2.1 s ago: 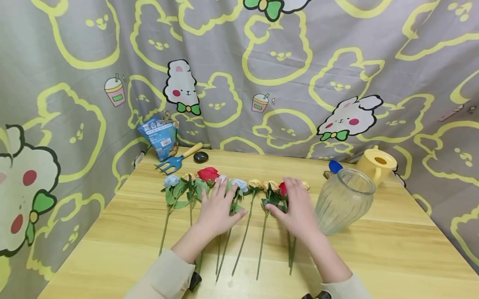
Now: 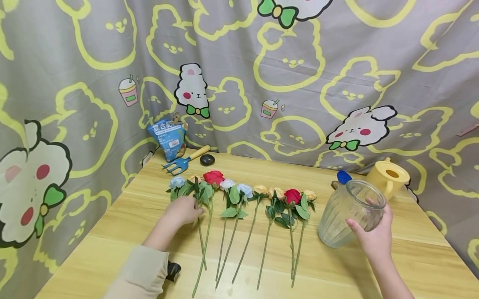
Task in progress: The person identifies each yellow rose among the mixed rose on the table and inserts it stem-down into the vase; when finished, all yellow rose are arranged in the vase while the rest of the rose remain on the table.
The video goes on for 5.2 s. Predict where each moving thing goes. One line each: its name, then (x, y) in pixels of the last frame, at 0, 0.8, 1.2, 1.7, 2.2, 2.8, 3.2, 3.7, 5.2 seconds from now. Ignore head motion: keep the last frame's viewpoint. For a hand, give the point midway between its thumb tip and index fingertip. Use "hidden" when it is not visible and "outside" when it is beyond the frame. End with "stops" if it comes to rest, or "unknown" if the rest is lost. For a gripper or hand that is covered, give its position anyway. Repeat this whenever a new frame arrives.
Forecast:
yellow rose: (195, 181) (195, 182) (195, 181) (201, 173) (221, 132) (306, 75) (360, 71) (377, 57) (356, 142)
left hand: (198, 215) (197, 215) (196, 213) (200, 204) (222, 180) (308, 143) (354, 144) (375, 135) (356, 186)

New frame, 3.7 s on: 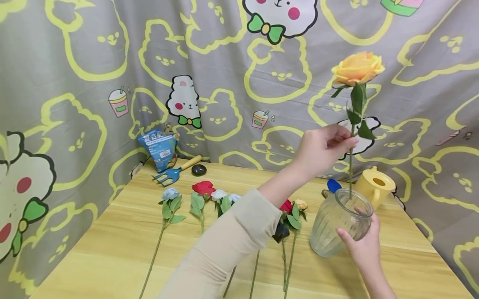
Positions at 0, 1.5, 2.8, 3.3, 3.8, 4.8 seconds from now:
yellow rose: (358, 71) (344, 150) (348, 169) stops
left hand: (358, 143) (344, 193) (253, 188) (248, 216) (247, 220) (248, 216)

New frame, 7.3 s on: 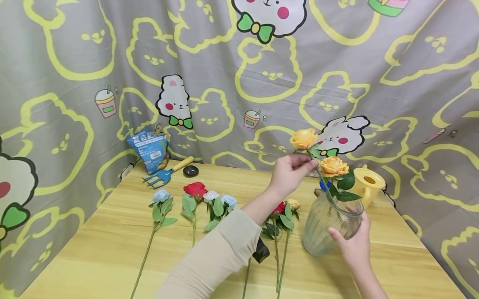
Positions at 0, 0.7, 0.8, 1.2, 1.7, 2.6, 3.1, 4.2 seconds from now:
yellow rose: (305, 140) (327, 158) (327, 159) (330, 162) (329, 163) (327, 167) stops
left hand: (319, 164) (334, 181) (333, 183) (334, 187) (334, 188) (261, 200) (256, 219) (257, 224)

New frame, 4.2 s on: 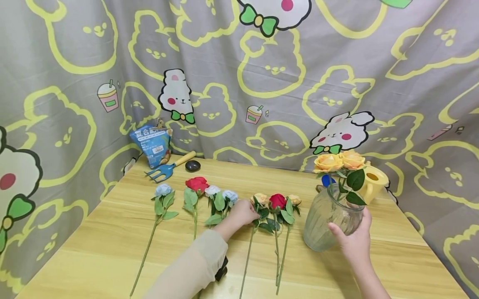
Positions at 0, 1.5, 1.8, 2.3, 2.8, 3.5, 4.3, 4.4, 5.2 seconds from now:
yellow rose: (260, 200) (331, 72) (328, 91) (318, 130) (319, 142) (327, 151) (336, 163) stops
left hand: (258, 220) (339, 115) (336, 127) (327, 156) (327, 166) (333, 176) (337, 187) (337, 188) (309, 190)

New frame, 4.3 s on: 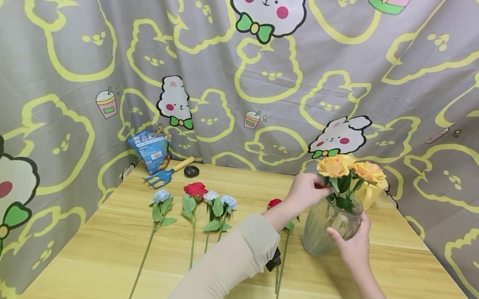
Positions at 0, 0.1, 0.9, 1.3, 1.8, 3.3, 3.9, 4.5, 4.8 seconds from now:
yellow rose: (293, 206) (293, 206) (293, 206) (293, 206) (293, 206) (288, 157) (307, 93) (324, 105) (329, 129)
left hand: (335, 191) (335, 192) (307, 195) (287, 227) (292, 234) (285, 194) (320, 151) (333, 157) (336, 176)

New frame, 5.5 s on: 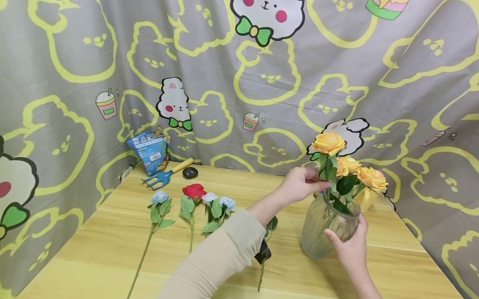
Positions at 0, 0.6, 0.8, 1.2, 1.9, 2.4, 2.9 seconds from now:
yellow rose: (329, 145) (323, 158) (325, 159) (336, 164) (341, 168) stops
left hand: (330, 188) (327, 196) (331, 196) (332, 204) (332, 204) (332, 200) (293, 200)

